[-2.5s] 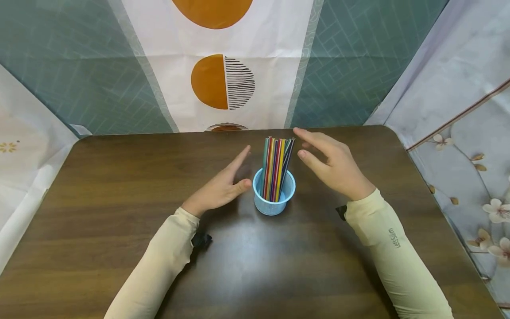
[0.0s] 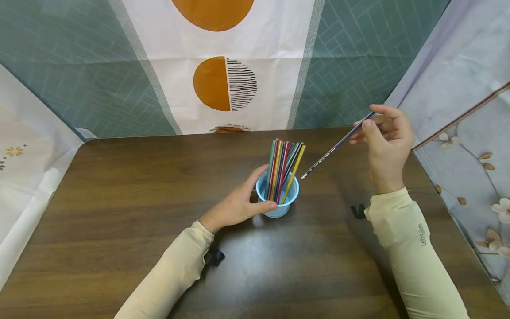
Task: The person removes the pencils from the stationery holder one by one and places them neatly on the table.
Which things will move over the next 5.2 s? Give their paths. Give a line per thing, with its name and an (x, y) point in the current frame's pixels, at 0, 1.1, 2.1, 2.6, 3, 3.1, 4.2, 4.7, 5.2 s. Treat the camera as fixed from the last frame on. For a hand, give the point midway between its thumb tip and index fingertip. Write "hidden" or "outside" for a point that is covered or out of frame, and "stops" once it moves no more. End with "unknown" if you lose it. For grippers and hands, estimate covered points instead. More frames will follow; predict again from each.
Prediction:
dark blue pencil: (338, 145) (328, 172) (322, 189) (324, 197) (327, 199) (327, 200) stops
right hand: (366, 113) (327, 135) (318, 155) (316, 164) (318, 166) (317, 167) (316, 167) (312, 156) (297, 149)

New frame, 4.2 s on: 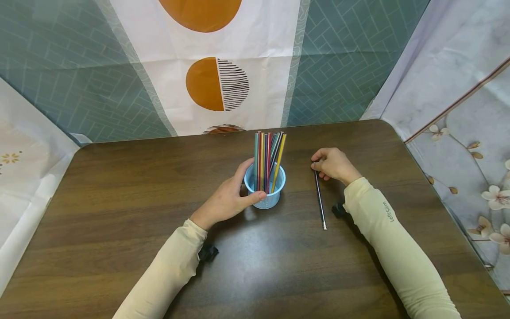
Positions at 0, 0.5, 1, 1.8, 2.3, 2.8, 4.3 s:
yellow pencil: (279, 164) (279, 164) (279, 164) (282, 166) (286, 167) (294, 163) (321, 150)
right hand: (310, 164) (305, 153) (289, 145) (289, 147) (295, 149) (309, 138) (344, 116)

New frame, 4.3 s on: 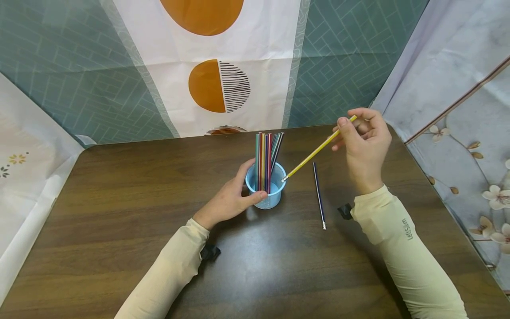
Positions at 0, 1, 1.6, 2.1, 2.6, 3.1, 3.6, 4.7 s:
yellow pencil: (320, 148) (334, 148) (334, 153) (331, 167) (331, 178) (333, 185) (335, 193) (334, 199)
right hand: (343, 117) (347, 112) (338, 114) (329, 135) (328, 147) (326, 156) (324, 163) (320, 154)

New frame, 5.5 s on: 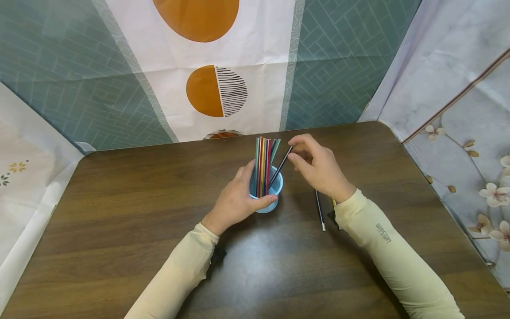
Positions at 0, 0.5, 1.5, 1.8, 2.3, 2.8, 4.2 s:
dark navy pencil: (280, 167) (288, 163) (326, 157) (330, 158) (344, 167) (344, 186) (346, 196)
right hand: (287, 150) (304, 143) (345, 120) (341, 121) (341, 132) (339, 151) (336, 164)

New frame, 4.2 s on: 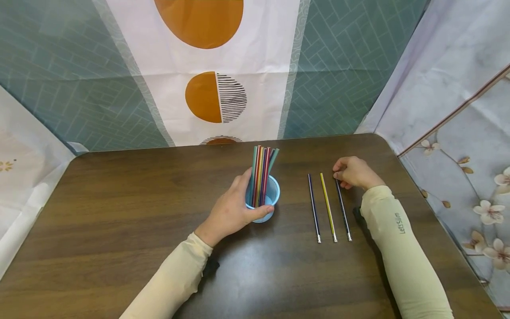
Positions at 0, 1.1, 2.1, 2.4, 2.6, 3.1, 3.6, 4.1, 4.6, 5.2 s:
green pencil: (272, 166) (276, 175) (296, 165) (305, 163) (309, 162) (316, 159) (323, 168) (325, 173) (334, 170) (334, 168)
right hand: (333, 174) (285, 163) (322, 141) (331, 136) (335, 134) (344, 129) (335, 133) (332, 138) (339, 135) (336, 135)

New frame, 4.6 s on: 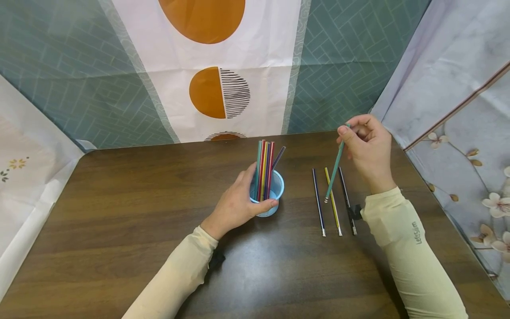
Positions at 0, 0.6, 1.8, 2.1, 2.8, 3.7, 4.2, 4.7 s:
green pencil: (337, 164) (337, 162) (373, 166) (370, 179) (366, 194) (363, 201) (360, 196) (360, 196)
dark purple pencil: (275, 164) (275, 164) (275, 164) (275, 164) (275, 164) (275, 164) (275, 164) (279, 175)
right hand: (342, 128) (340, 128) (367, 134) (361, 147) (353, 165) (351, 172) (310, 151) (288, 162)

